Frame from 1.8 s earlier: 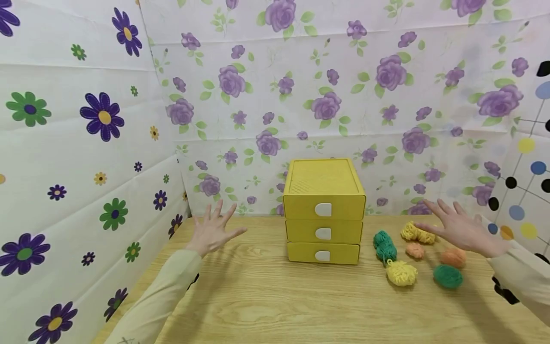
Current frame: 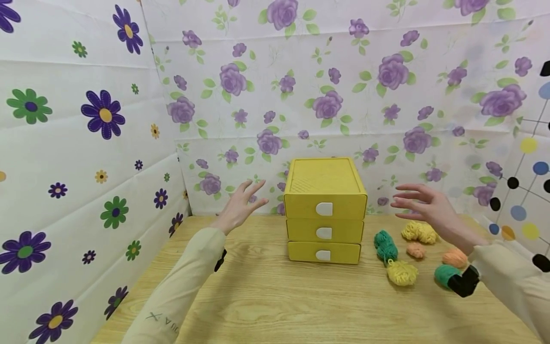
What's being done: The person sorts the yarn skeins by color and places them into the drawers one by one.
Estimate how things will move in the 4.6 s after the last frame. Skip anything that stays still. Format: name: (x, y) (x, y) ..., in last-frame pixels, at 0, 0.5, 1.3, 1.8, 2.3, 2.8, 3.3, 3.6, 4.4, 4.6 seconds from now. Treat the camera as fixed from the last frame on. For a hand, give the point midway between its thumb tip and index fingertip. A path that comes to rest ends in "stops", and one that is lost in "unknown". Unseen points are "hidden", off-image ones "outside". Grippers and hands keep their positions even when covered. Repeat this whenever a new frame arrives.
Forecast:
left hand: (263, 189) (270, 184) (278, 181) (283, 183) stops
right hand: (391, 193) (377, 195) (348, 203) (334, 207) stops

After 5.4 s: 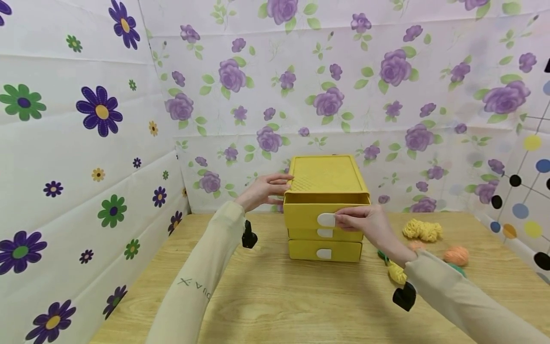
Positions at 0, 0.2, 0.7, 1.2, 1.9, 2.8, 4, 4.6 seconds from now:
right hand: (333, 214) (333, 215) (334, 218) (335, 223) (338, 223) (397, 205) (414, 225) (408, 240)

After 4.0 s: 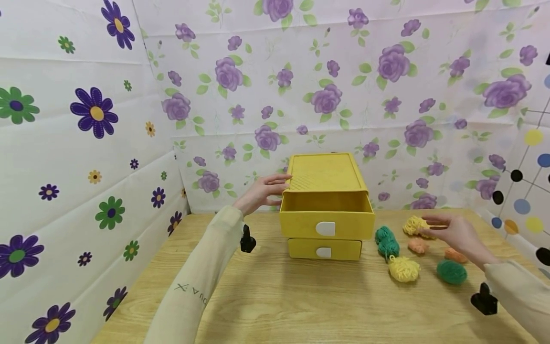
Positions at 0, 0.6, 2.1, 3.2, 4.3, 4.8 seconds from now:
small orange yarn skein: (418, 247) (416, 246) (411, 239) (399, 217) (383, 192) (365, 186)
right hand: (414, 223) (409, 237) (403, 235) (392, 212) (378, 189) (360, 183)

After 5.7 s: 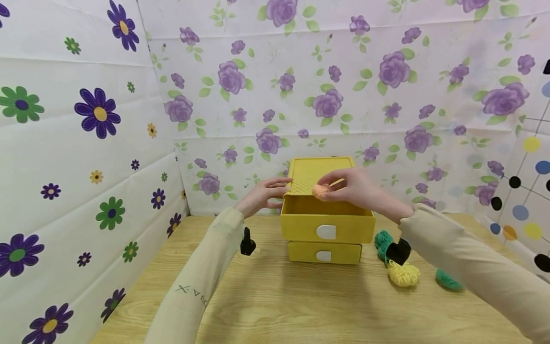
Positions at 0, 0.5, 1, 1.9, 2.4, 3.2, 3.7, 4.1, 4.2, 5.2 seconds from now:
small orange yarn skein: (321, 192) (309, 196) hidden hidden hidden hidden hidden hidden hidden hidden
right hand: (315, 190) (304, 195) (302, 194) (333, 184) (362, 182) (406, 191) (425, 203) (436, 215) (436, 217) (448, 237)

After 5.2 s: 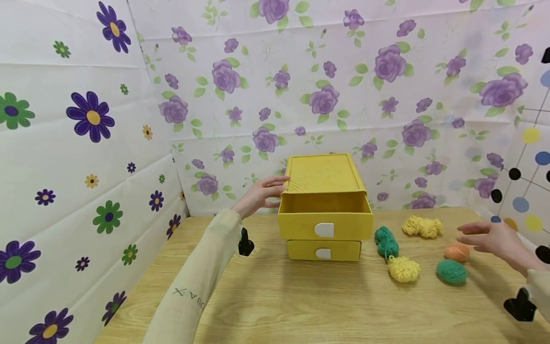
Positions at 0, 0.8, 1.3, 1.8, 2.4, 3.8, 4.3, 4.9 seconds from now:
larger round orange yarn skein: (456, 252) (457, 251) (456, 250) (452, 234) (430, 215) (373, 182) (349, 187) (339, 197)
right hand: (448, 231) (443, 246) (445, 244) (441, 229) (423, 210) (367, 180) (343, 186) (338, 189)

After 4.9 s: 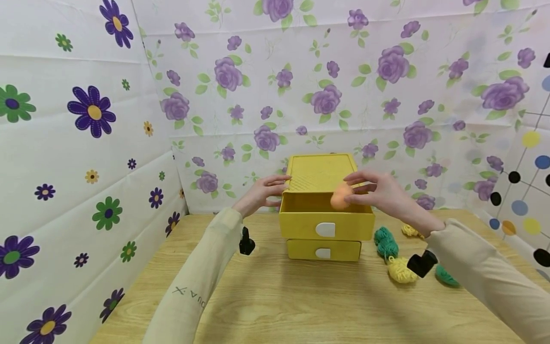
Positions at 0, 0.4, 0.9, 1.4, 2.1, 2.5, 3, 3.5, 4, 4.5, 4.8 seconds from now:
yellow top drawer with white handle: (327, 222) (327, 222) (327, 222) (327, 222) (326, 222) (327, 219) (326, 212) (325, 206) stops
larger round orange yarn skein: (341, 197) (334, 212) (334, 212) (334, 212) (334, 212) hidden hidden hidden hidden hidden hidden
right hand: (340, 189) (343, 187) (343, 199) (337, 221) (331, 226) (331, 222) (329, 215) (327, 208) (328, 207) (331, 218) (330, 225)

